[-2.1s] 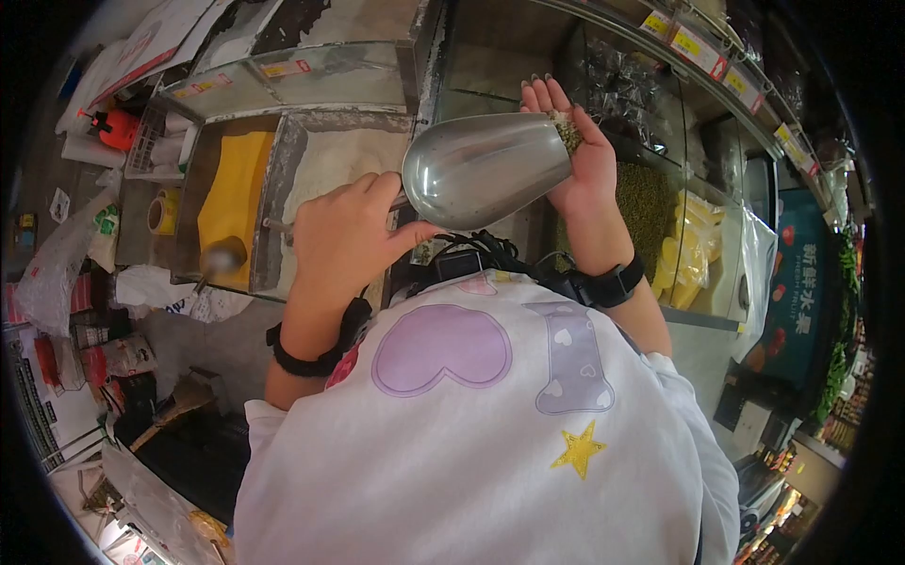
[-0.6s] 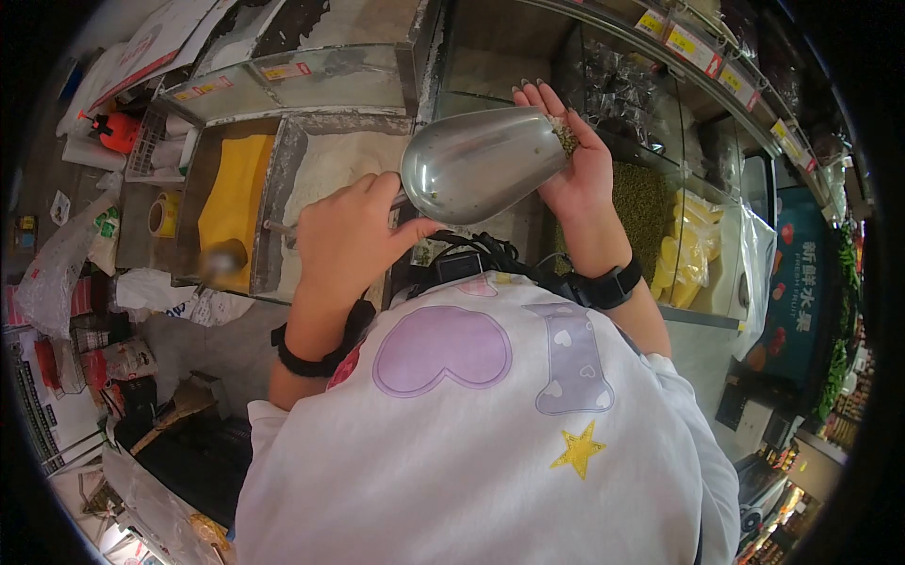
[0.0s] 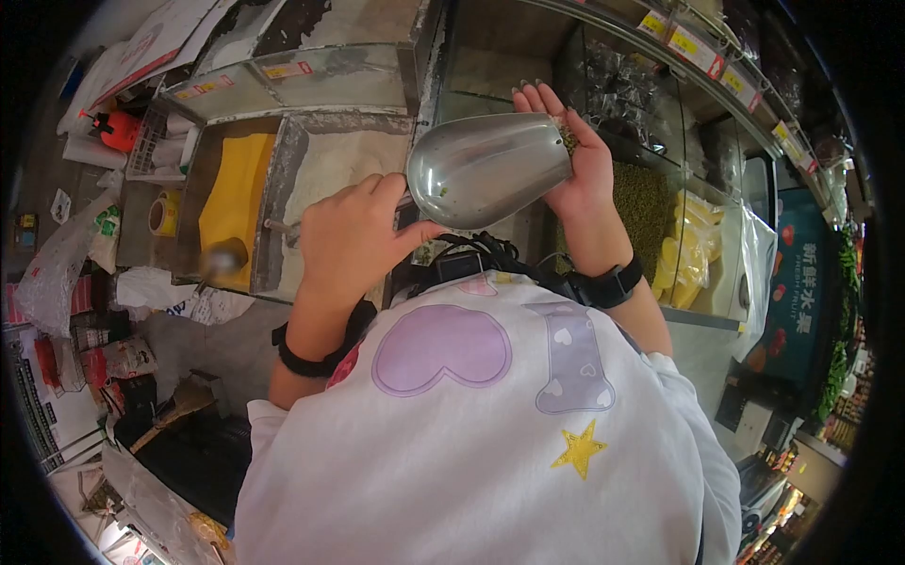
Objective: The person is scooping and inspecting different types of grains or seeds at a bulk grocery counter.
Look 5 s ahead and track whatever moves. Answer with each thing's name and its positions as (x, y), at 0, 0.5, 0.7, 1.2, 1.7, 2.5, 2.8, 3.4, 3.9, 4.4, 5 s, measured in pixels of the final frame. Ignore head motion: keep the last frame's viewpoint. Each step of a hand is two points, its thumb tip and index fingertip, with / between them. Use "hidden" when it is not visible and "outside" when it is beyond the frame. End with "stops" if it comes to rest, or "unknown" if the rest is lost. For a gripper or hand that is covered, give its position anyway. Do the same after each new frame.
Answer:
handful of mixed mung beans and white grains: (566, 138) (567, 140) (566, 142) (566, 143) hidden hidden hidden hidden hidden (568, 152) (586, 146)
left hand: (437, 232)/(397, 194) (438, 231)/(398, 198) (438, 231)/(399, 199) (440, 232)/(399, 199) (442, 230)/(399, 201) (440, 230)/(403, 195) (442, 231)/(403, 195) (439, 227)/(402, 195) (446, 230)/(406, 205) (436, 235)/(401, 207) (440, 248)/(397, 214)

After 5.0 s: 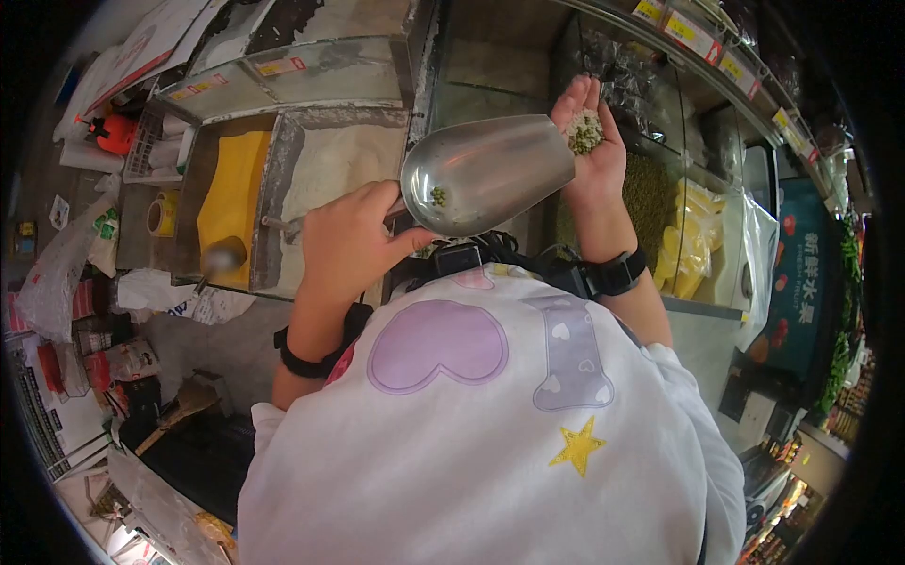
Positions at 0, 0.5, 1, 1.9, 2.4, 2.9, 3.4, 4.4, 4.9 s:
left hand: (437, 239)/(392, 205) (432, 233)/(387, 200) (427, 231)/(393, 194) (430, 230)/(398, 194) (432, 231)/(399, 194) (429, 230)/(397, 196) (435, 228)/(400, 191) stops
right hand: (605, 105)/(596, 78) (595, 102)/(566, 66) (586, 102)/(555, 67) (588, 103)/(555, 69) (587, 105)/(553, 71) (586, 104)/(549, 71) (578, 105)/(541, 73) unknown

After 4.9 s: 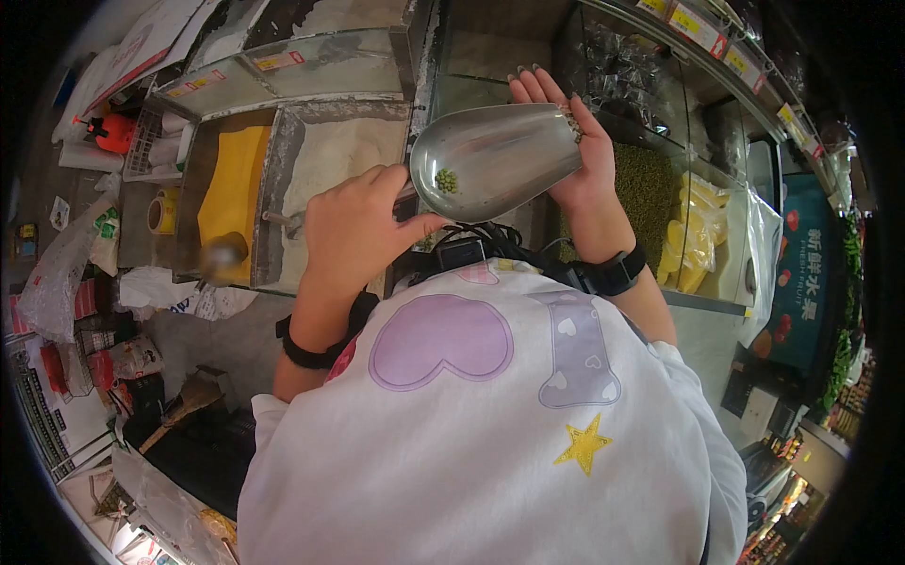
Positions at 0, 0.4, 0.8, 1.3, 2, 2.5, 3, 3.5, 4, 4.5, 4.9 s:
metal scoop: (486, 161) (487, 161) (487, 163) (486, 162) (485, 161) (459, 141) (464, 149) (480, 174) (498, 190) stops
handful of mixed mung beans and white grains: (574, 127) (575, 132) hidden hidden hidden (560, 139) (568, 126) (580, 134) (587, 155) stops
left hand: (439, 224)/(405, 183) (438, 224)/(405, 185) (437, 222)/(404, 183) (438, 221)/(404, 185) (440, 221)/(405, 186) (420, 208)/(387, 195) (428, 218)/(380, 199) (438, 237)/(399, 203) (450, 249)/(412, 214) stops
right hand: (578, 97)/(535, 69) (574, 98)/(532, 73) (570, 100)/(530, 75) (565, 100)/(527, 76) (564, 98)/(535, 74) (570, 121)/(551, 102) (587, 101)/(576, 79) (608, 108)/(586, 74) (610, 127)/(581, 92) (607, 130)/(577, 97) (597, 126)/(564, 98)

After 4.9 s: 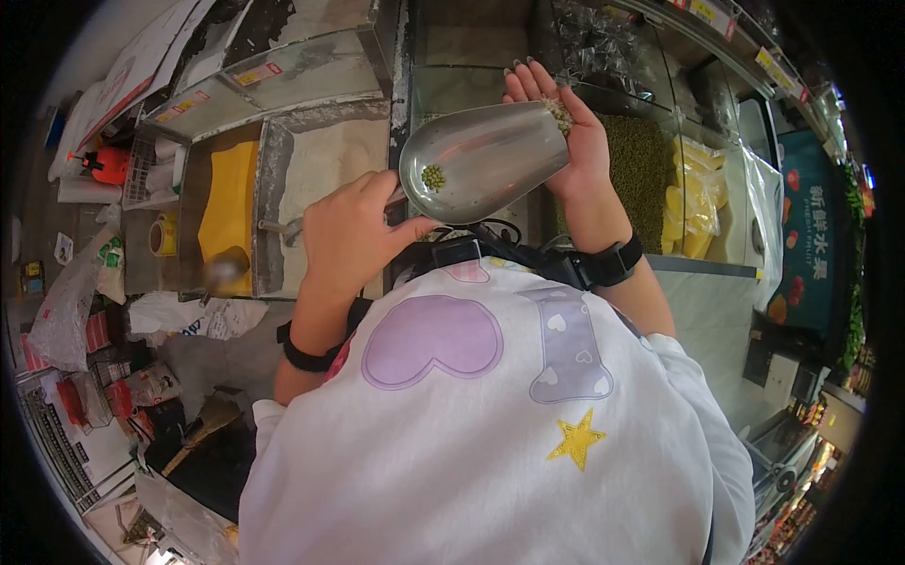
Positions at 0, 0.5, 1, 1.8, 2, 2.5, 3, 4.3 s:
metal scoop: (477, 161) (458, 174) (458, 168) (448, 171) (454, 175) (457, 171) (455, 168) (459, 145)
handful of mixed mung beans and white grains: (559, 119) (547, 132) (547, 136) (538, 136) (540, 135) (543, 125) (543, 131) (547, 145)
left hand: (432, 225)/(396, 193) (405, 230)/(366, 201) (409, 228)/(365, 198) (400, 236)/(351, 212) (403, 238)/(352, 211) (405, 238)/(364, 194) (406, 233)/(364, 191) (412, 215)/(379, 194)
right hand: (565, 85)/(528, 63) (559, 101)/(527, 81) (557, 104)/(526, 86) (547, 104)/(514, 86) (547, 103)/(513, 85) (546, 96)/(507, 76) (545, 93)/(501, 77) (557, 122)/(528, 104)

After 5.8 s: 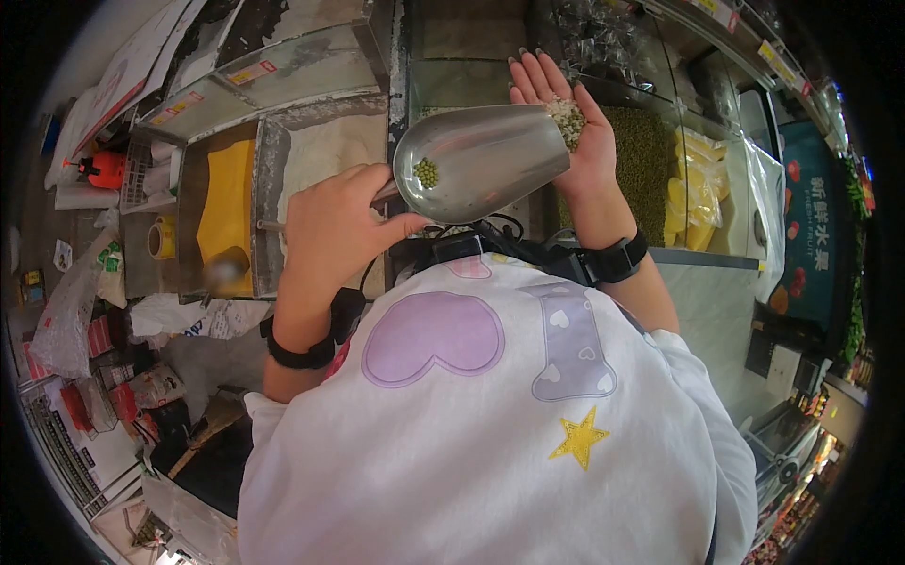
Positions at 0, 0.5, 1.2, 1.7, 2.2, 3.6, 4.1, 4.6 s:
metal scoop: (474, 162) (474, 165) (468, 172) (455, 167) (447, 156) (440, 146) (457, 175) (460, 166)
handful of mixed mung beans and white grains: (566, 123) (565, 124) (553, 129) (544, 135) (539, 135) (558, 137) (550, 126) (548, 125)
left hand: (425, 225)/(384, 188) (421, 224)/(388, 180) (403, 228)/(380, 188) (396, 219)/(360, 182) (385, 216)/(351, 184) (408, 227)/(366, 203) (407, 239)/(371, 190) (400, 228)/(372, 174)
right hand: (579, 86)/(540, 52) (572, 85)/(526, 59) (558, 93)/(515, 71) (545, 99)/(502, 81) (535, 103)/(495, 88) (566, 99)/(559, 89) (562, 89)/(522, 62) (553, 91)/(505, 70)

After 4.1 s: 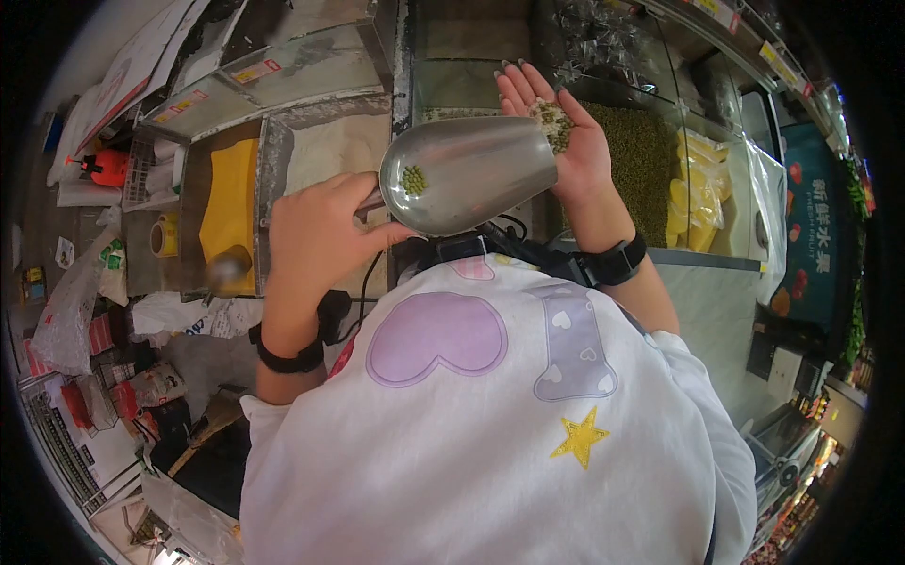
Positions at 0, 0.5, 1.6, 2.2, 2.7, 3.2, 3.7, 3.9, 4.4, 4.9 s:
metal scoop: (461, 174) (464, 165) (464, 156) (457, 154) (455, 151) (462, 152) (469, 145) (456, 140) (447, 142) (467, 155)
handful of mixed mung beans and white grains: (553, 126) (551, 125) (551, 130) (545, 129) (548, 127) (548, 129) (546, 148) (542, 142) (567, 127) (566, 124)
left hand: (410, 237)/(375, 188) (403, 226)/(377, 172) (401, 215)/(376, 164) (402, 217)/(364, 172) (403, 215)/(365, 171) (409, 216)/(374, 169) (429, 209)/(389, 190) (418, 206)/(381, 190) (409, 213)/(374, 192) (415, 218)/(384, 171)
right hand: (565, 89)/(525, 62) (556, 91)/(509, 69) (543, 91)/(495, 76) (543, 95)/(497, 81) (543, 95)/(496, 81) (542, 94)/(492, 82) (553, 113)/(522, 101) (554, 121)/(528, 108) (573, 98)/(566, 89) (585, 88)/(548, 55)

